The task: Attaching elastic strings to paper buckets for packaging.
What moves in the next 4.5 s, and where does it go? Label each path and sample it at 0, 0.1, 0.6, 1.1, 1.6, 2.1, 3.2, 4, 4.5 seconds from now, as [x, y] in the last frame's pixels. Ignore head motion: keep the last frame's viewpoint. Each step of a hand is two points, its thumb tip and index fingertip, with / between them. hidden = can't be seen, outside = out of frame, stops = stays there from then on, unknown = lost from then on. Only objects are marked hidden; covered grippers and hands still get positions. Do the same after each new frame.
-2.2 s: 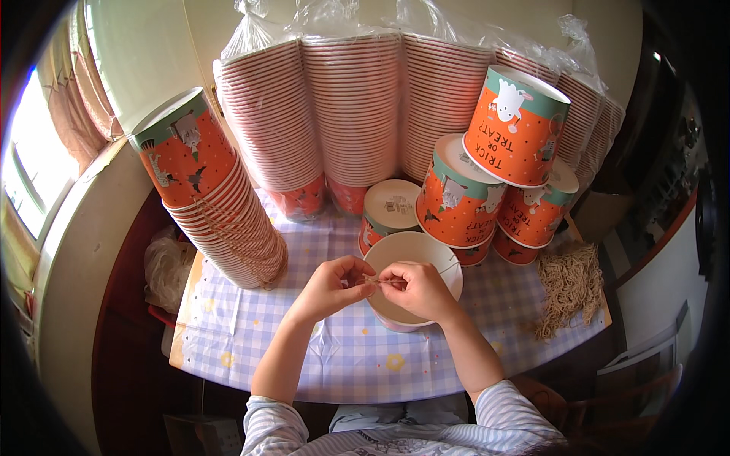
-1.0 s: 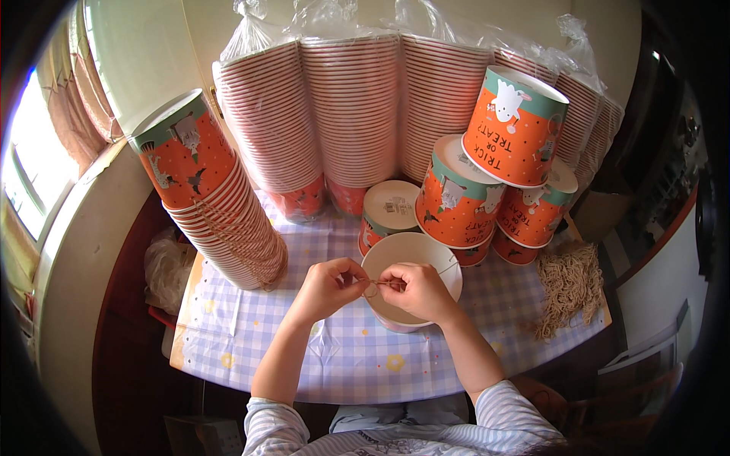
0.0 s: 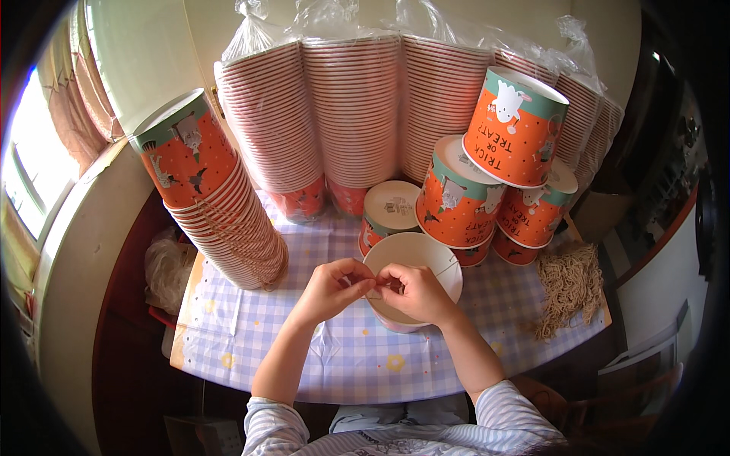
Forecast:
left hand: [371, 283]/[369, 278] [371, 282]/[370, 279] [369, 280]/[369, 280] [368, 280]/[369, 279] [368, 280]/[368, 280] [366, 281]/[367, 281] [369, 286]/[373, 283] [377, 287]/[377, 284] [380, 296]/[382, 287]
right hand: [375, 290]/[381, 283] [375, 290]/[381, 284] [377, 289]/[379, 286] [374, 294]/[380, 289] [379, 293]/[376, 287] [383, 289]/[380, 282] [394, 286]/[391, 282] [376, 293]/[381, 286] [390, 285]/[392, 283]

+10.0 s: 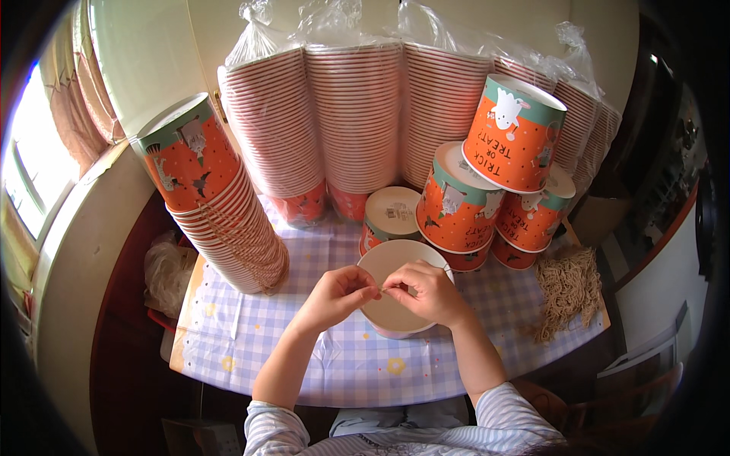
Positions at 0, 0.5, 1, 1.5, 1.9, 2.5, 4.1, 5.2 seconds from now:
left hand: [376, 287]/[375, 288] [380, 286]/[383, 291] [380, 286]/[385, 290] [382, 291]/[385, 294] stops
right hand: [390, 289]/[391, 285] [394, 292]/[403, 278] [395, 289]/[396, 283] [397, 285]/[403, 283] [400, 285]/[403, 280] [398, 290]/[397, 285] [405, 292]/[405, 289] [407, 287]/[411, 284]

